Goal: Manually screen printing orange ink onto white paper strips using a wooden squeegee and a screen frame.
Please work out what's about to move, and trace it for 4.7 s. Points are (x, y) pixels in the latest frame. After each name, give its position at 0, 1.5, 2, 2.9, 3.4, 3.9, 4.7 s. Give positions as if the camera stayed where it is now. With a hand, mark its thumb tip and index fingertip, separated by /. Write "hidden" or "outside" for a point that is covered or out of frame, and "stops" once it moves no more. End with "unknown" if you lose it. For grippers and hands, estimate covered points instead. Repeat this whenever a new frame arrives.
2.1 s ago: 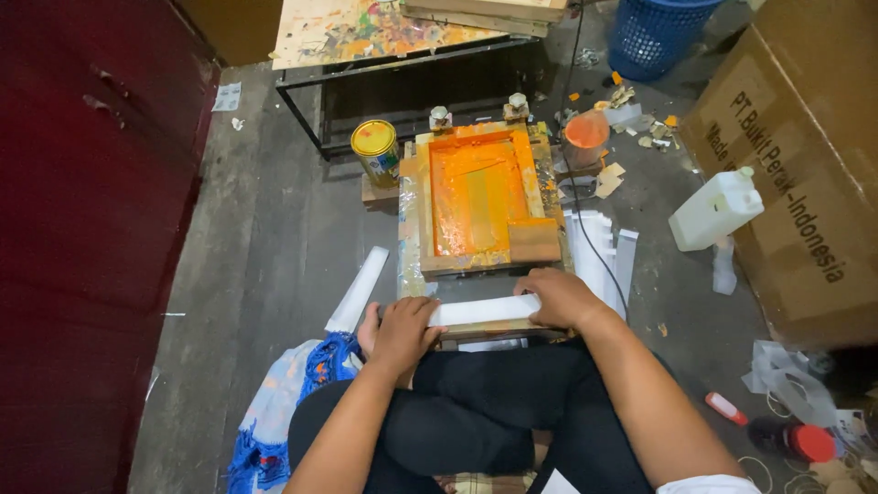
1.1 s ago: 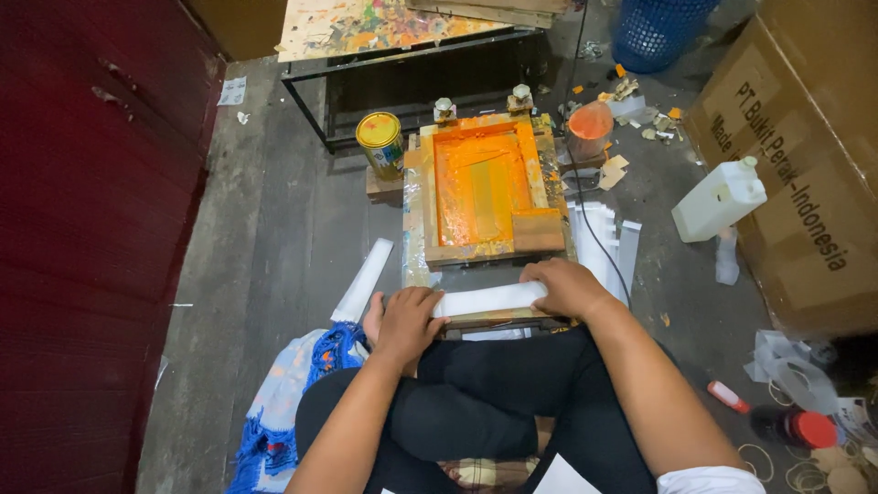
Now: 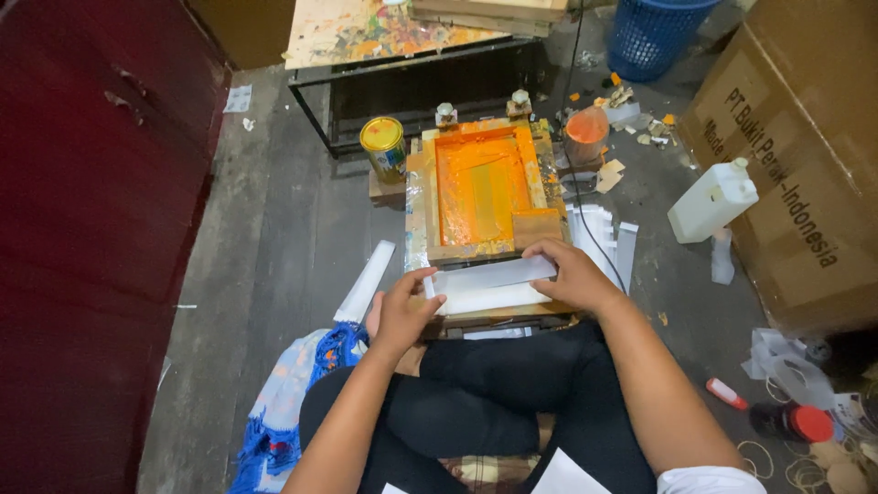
translucent white strip: (491, 276) (495, 267) (479, 260) (453, 262) (448, 262) (418, 289) (422, 283)
left hand: (445, 301)/(435, 270) (436, 283)/(433, 275) (420, 276)/(416, 267) (397, 273)/(391, 266) (397, 271)/(397, 259) (442, 287)/(445, 268) (431, 279)/(433, 271)
right hand: (535, 286)/(528, 258) (470, 277)/(475, 283) (489, 253)/(495, 256) (496, 252)/(497, 242) (505, 248)/(500, 240) (468, 282)/(465, 270) (477, 277)/(474, 269)

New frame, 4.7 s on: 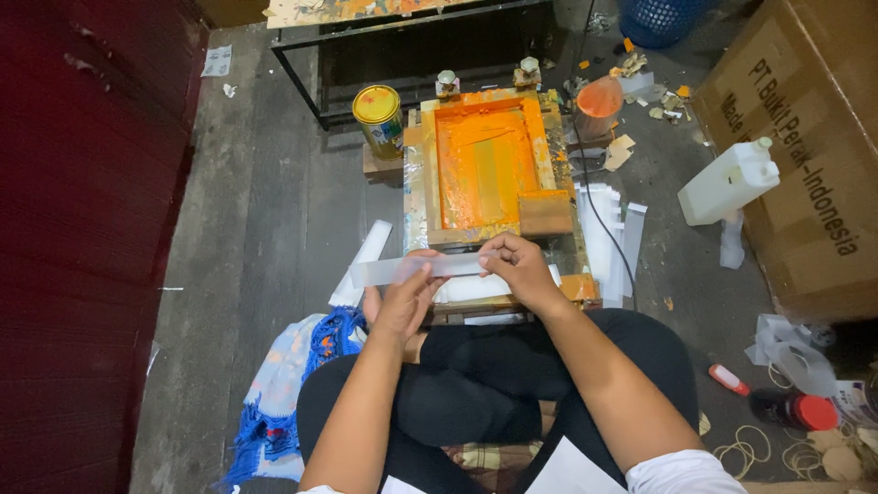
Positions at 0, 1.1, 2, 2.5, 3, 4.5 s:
translucent white strip: (421, 268) (464, 250) (469, 239) (491, 249) (462, 254) (477, 228)
wooden screen frame with orange ink: (487, 167) (487, 167) (487, 167) (487, 167) (487, 164) (486, 137)
left hand: (430, 263)/(433, 254) (421, 257)/(421, 243) (418, 258)/(413, 247) (452, 288)/(446, 276) (462, 291)/(457, 275) (471, 250)/(464, 234)
right hand: (480, 261)/(477, 252) (521, 229)/(523, 225) (517, 219)/(521, 200) (499, 221)/(507, 182) (514, 243)/(510, 188) (506, 193)/(526, 160)

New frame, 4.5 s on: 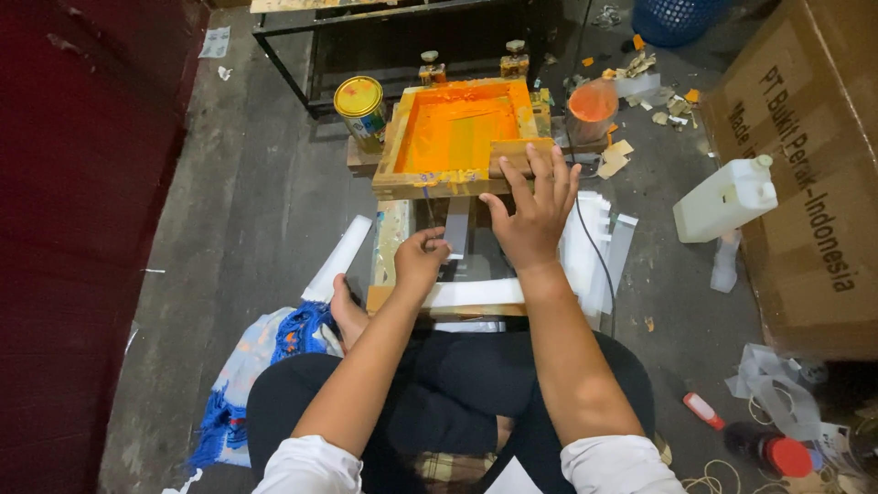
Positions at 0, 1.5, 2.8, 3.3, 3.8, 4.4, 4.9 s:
translucent white strip: (457, 228) (447, 228) (429, 258) stops
wooden screen frame with orange ink: (460, 134) (457, 137) (456, 169) stops
wooden squeegee: (521, 158) (521, 158) (511, 220) (468, 175) (459, 197) (463, 198) (465, 191)
left hand: (448, 250)/(443, 233) (468, 284)/(457, 260) (411, 284)/(402, 251) (411, 270)/(403, 239) (410, 269)/(404, 241) (409, 273)/(403, 246) (411, 272)/(404, 239)
right hand: (479, 195)/(498, 161) (479, 200)/(498, 167) (499, 246)/(502, 208) (469, 187)/(459, 164) (463, 208)/(451, 188) (474, 204)/(460, 190) (467, 204)/(458, 178)

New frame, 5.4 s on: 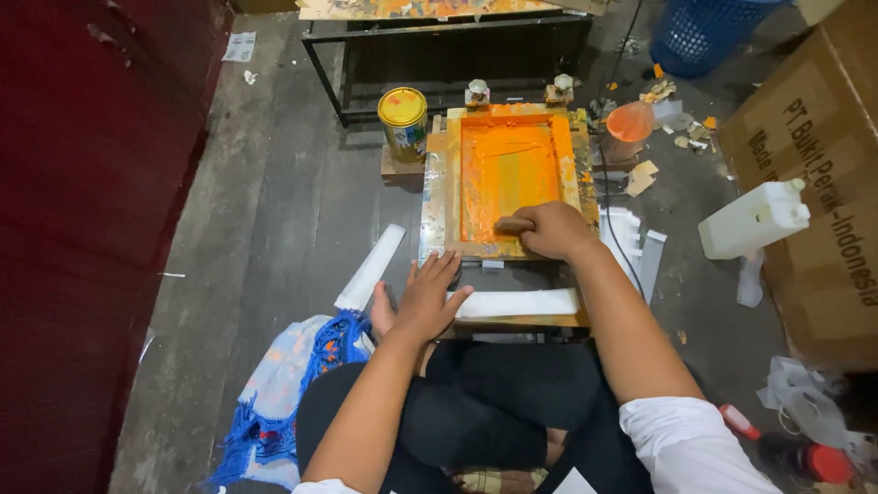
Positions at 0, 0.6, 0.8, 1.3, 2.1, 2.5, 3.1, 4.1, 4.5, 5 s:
wooden squeegee: (521, 225) (517, 197) (518, 212) (519, 206) (516, 228) (518, 206) (519, 214) (518, 203) (514, 236) (522, 196)
right hand: (529, 236)/(519, 227) (523, 207)/(510, 189) (524, 222)/(508, 202) (534, 217)/(516, 195) (524, 234)/(505, 221) (529, 217)/(514, 199) (524, 226)/(509, 204) (522, 216)/(509, 193) (524, 245)/(505, 236) (528, 210)/(513, 187)

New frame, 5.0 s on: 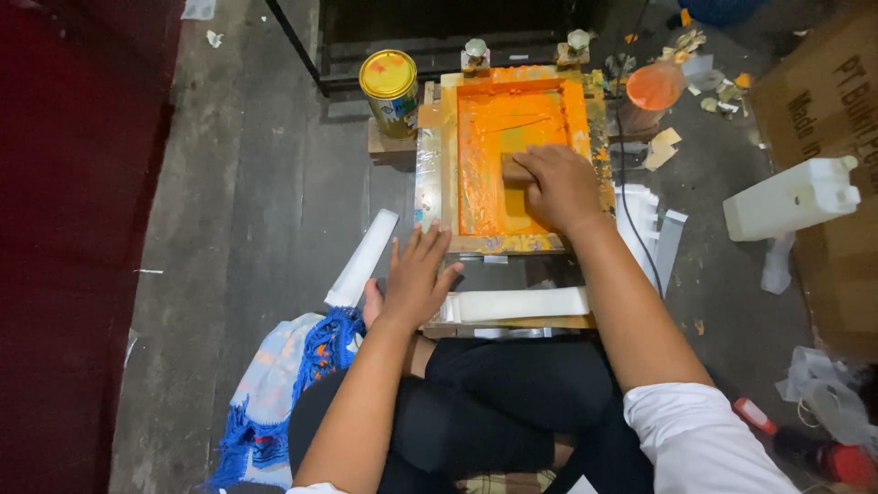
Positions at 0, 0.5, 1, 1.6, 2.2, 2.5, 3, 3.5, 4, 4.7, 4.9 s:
wooden squeegee: (527, 167) (522, 208) (521, 191) (520, 190) (518, 183) (523, 171) (517, 216) (519, 173) (520, 179) (522, 165) (521, 167)
left hand: (462, 264)/(449, 230) (490, 287)/(479, 246) (479, 279)/(468, 241) (475, 272)/(462, 235) (489, 284)/(476, 244) (470, 263)/(457, 230) (498, 291)/(484, 249) (495, 286)/(482, 244) (485, 272)/(470, 234) (486, 275)/(473, 235) (469, 260)/(456, 228)
right hand: (532, 184)/(516, 158) (530, 218)/(515, 200) (535, 202)/(520, 184) (527, 200)/(514, 182) (532, 197)/(519, 181) (524, 181)/(515, 159) (525, 230)/(508, 216) (534, 188)/(518, 166) (528, 193)/(518, 173) (533, 176)/(519, 161) (527, 182)/(517, 158)

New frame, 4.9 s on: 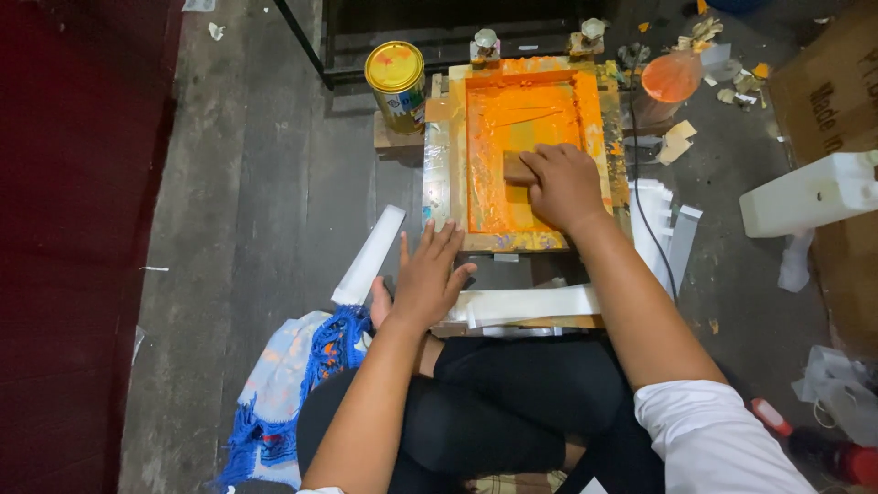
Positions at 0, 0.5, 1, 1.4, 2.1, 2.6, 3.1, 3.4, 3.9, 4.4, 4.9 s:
wooden screen frame with orange ink: (525, 154) (525, 154) (525, 154) (525, 154) (525, 154) (525, 154) (525, 154) (525, 154) (528, 155) (548, 144) (551, 131)
wooden squeegee: (530, 167) (516, 212) (531, 167) (522, 188) (600, 217) (585, 217) (588, 220) (589, 221) (588, 218) (610, 196) (618, 162)
left hand: (477, 265)/(463, 230) (509, 297)/(497, 250) (476, 265)/(462, 231) (493, 275)/(478, 237) (497, 308)/(479, 246) (498, 306)/(489, 269) (490, 287)/(487, 265) (488, 279)/(485, 257) (489, 275)/(485, 252) (484, 276)/(485, 261) (515, 255)/(524, 227)
right hand: (536, 183)/(525, 159) (532, 223)/(512, 211) (543, 181)/(528, 158) (530, 200)/(517, 180) (618, 238)/(596, 205) (592, 241)/(577, 202) (583, 245)/(569, 203) (588, 248)/(568, 204) (573, 243)/(568, 196) (588, 227)/(596, 194) (583, 197)/(626, 159)

